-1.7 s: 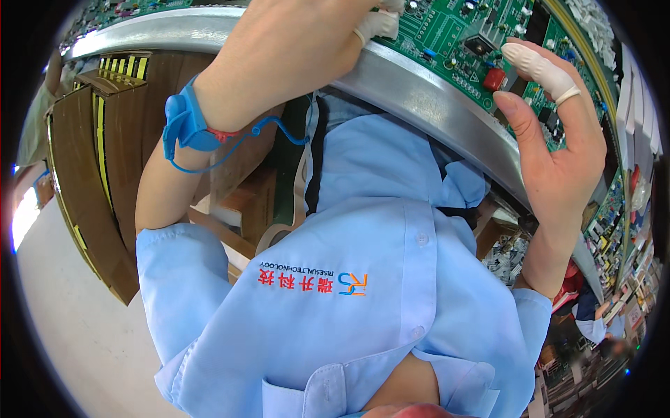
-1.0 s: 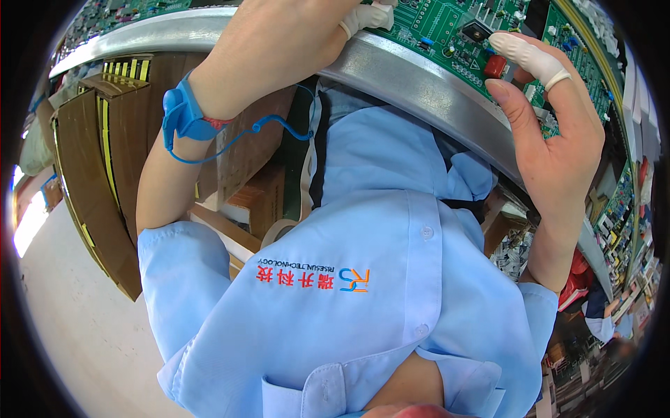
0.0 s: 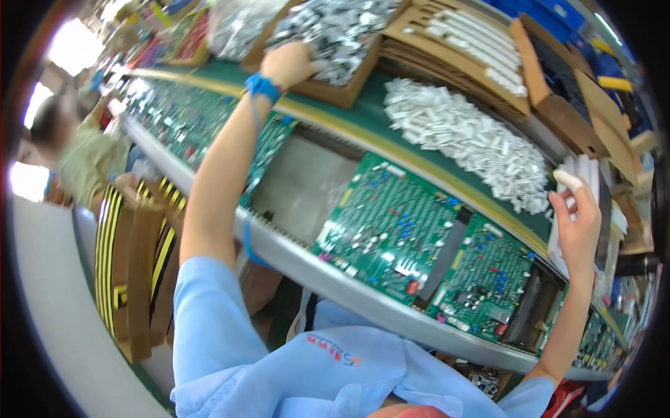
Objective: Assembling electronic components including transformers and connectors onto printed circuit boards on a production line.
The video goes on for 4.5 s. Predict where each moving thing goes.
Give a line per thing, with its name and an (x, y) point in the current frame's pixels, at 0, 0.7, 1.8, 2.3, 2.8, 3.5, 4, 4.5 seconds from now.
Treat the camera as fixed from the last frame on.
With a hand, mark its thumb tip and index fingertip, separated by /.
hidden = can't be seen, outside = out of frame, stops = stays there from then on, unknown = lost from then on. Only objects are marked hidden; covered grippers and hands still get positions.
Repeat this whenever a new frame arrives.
silver heat sink with transistor: hidden hidden hidden (320, 60) (395, 148) (447, 240) (435, 249) (451, 276)
black cylindrical capacitor: hidden hidden hidden hidden hidden (478, 303) (462, 310) (464, 311)
left hand: (313, 68)/(304, 64) (314, 70)/(310, 56) (289, 47)/(296, 41) (324, 46)/(328, 48) (383, 136)/(399, 128) (445, 250)/(455, 235) (432, 240)/(441, 230) (444, 280)/(458, 271)
right hand: (553, 194)/(556, 173) (544, 75)/(547, 65) (541, 73)/(541, 63) (587, 75)/(585, 70) (604, 174)/(591, 169) (477, 313)/(479, 293) (466, 319)/(468, 307) (491, 320)/(500, 300)

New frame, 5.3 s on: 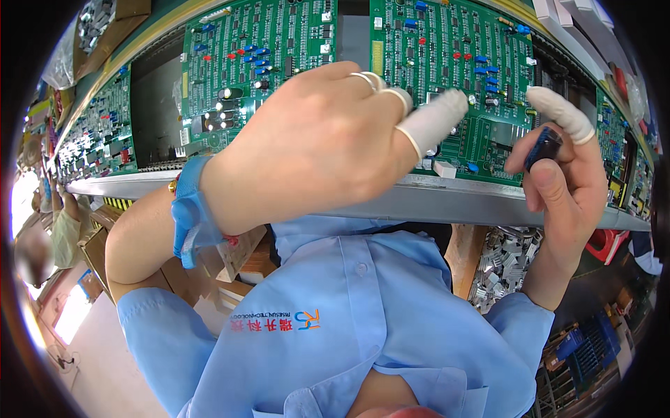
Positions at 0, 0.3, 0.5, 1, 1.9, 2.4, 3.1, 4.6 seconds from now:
black cylindrical capacitor: (542, 149) (530, 142) (525, 143) (522, 136) (347, 41) (202, 108) (221, 145) (218, 146)
left hand: (375, 141)/(456, 100) (365, 135)/(444, 88) (365, 136)/(440, 87) (369, 145)/(451, 91) (114, 20)/(113, 19) unknown
right hand: (536, 159)/(530, 94) (526, 147)/(531, 85) (520, 152)/(524, 88) (511, 156)/(520, 93) (367, 42)/(347, 24) (220, 102)/(211, 84) (248, 145)/(224, 129) (343, 108)/(311, 79)

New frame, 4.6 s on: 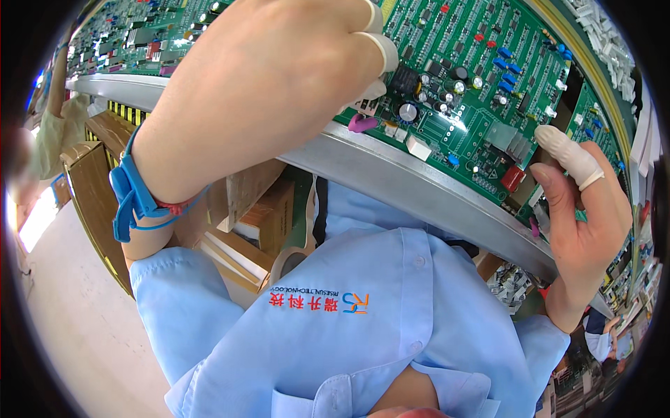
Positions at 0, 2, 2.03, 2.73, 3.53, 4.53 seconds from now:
left hand: (372, 92)/(385, 69) (384, 72)/(386, 53) (381, 73)/(383, 55) (391, 72)/(400, 60) (376, 69)/(393, 60) outside
right hand: (542, 167)/(546, 132) (591, 137)/(588, 96) (592, 143)/(590, 103) (616, 177)/(623, 132) (603, 200)/(616, 153) (561, 329)/(567, 328)

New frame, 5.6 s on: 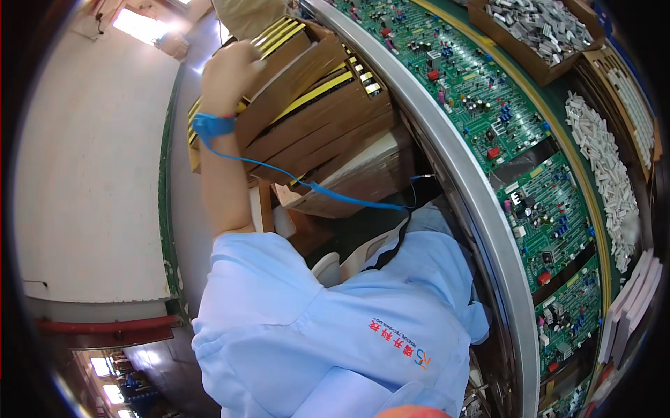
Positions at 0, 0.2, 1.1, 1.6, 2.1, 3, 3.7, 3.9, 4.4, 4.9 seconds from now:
yellow transformer: hidden hidden (334, 47) (549, 197) (584, 283) (575, 333) (569, 338) (565, 347) stops
left hand: (269, 60)/(261, 56) (225, 107)/(226, 94) (331, 34)/(349, 20) (551, 210)/(555, 159) (583, 311)/(595, 253) (564, 348)/(591, 329) (544, 355)/(564, 349) (536, 360)/(554, 357) (565, 340)/(569, 338) (319, 36)/(319, 19)
right hand: outside (563, 401)/(580, 391) (552, 341)/(567, 330) (552, 342)/(564, 327) (541, 347)/(558, 329) outside outside outside outside (482, 403)/(490, 399)

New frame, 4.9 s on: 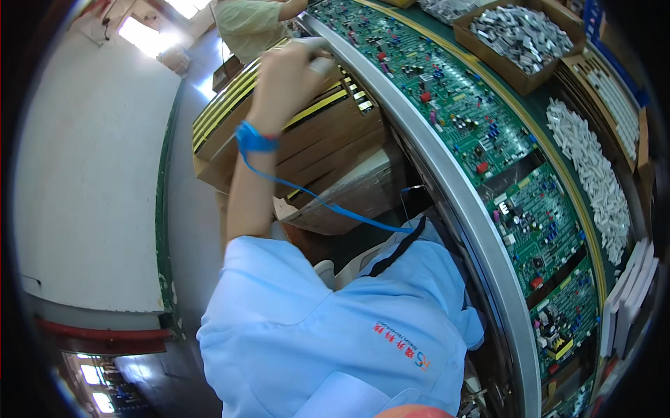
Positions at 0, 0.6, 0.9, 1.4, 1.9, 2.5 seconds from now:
small heat sink with black chip: hidden hidden outside (524, 240) (519, 240) (517, 240)
yellow transformer: hidden hidden hidden hidden (393, 106) (455, 164)
left hand: (324, 61)/(325, 45) (287, 50)/(285, 42) (272, 48)/(278, 42) unknown
right hand: (478, 414)/(486, 410) outside outside (528, 259)/(536, 238) (523, 255)/(531, 236) (524, 255)/(529, 240)

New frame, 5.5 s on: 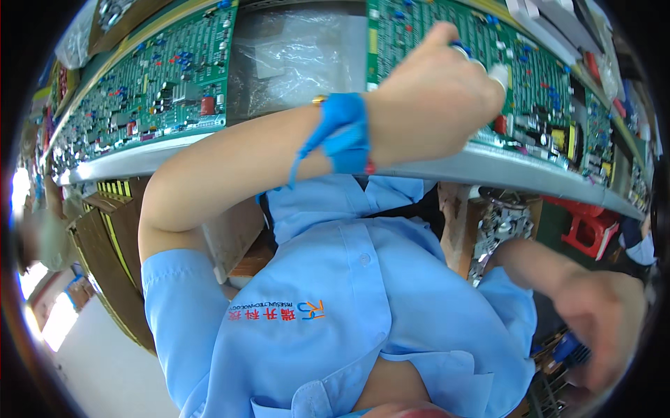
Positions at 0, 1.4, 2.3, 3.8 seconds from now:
green circuit board: (440, 73) (537, 87) (576, 101) hidden
green circuit board: (188, 73) (188, 73) (188, 73) (288, 48)
left hand: (462, 104)/(474, 89) (108, 189)/(113, 186) (249, 1)/outside (237, 107)/(233, 102)
right hand: (572, 358)/(566, 346) (491, 157)/(472, 131) (512, 83)/(506, 68) outside

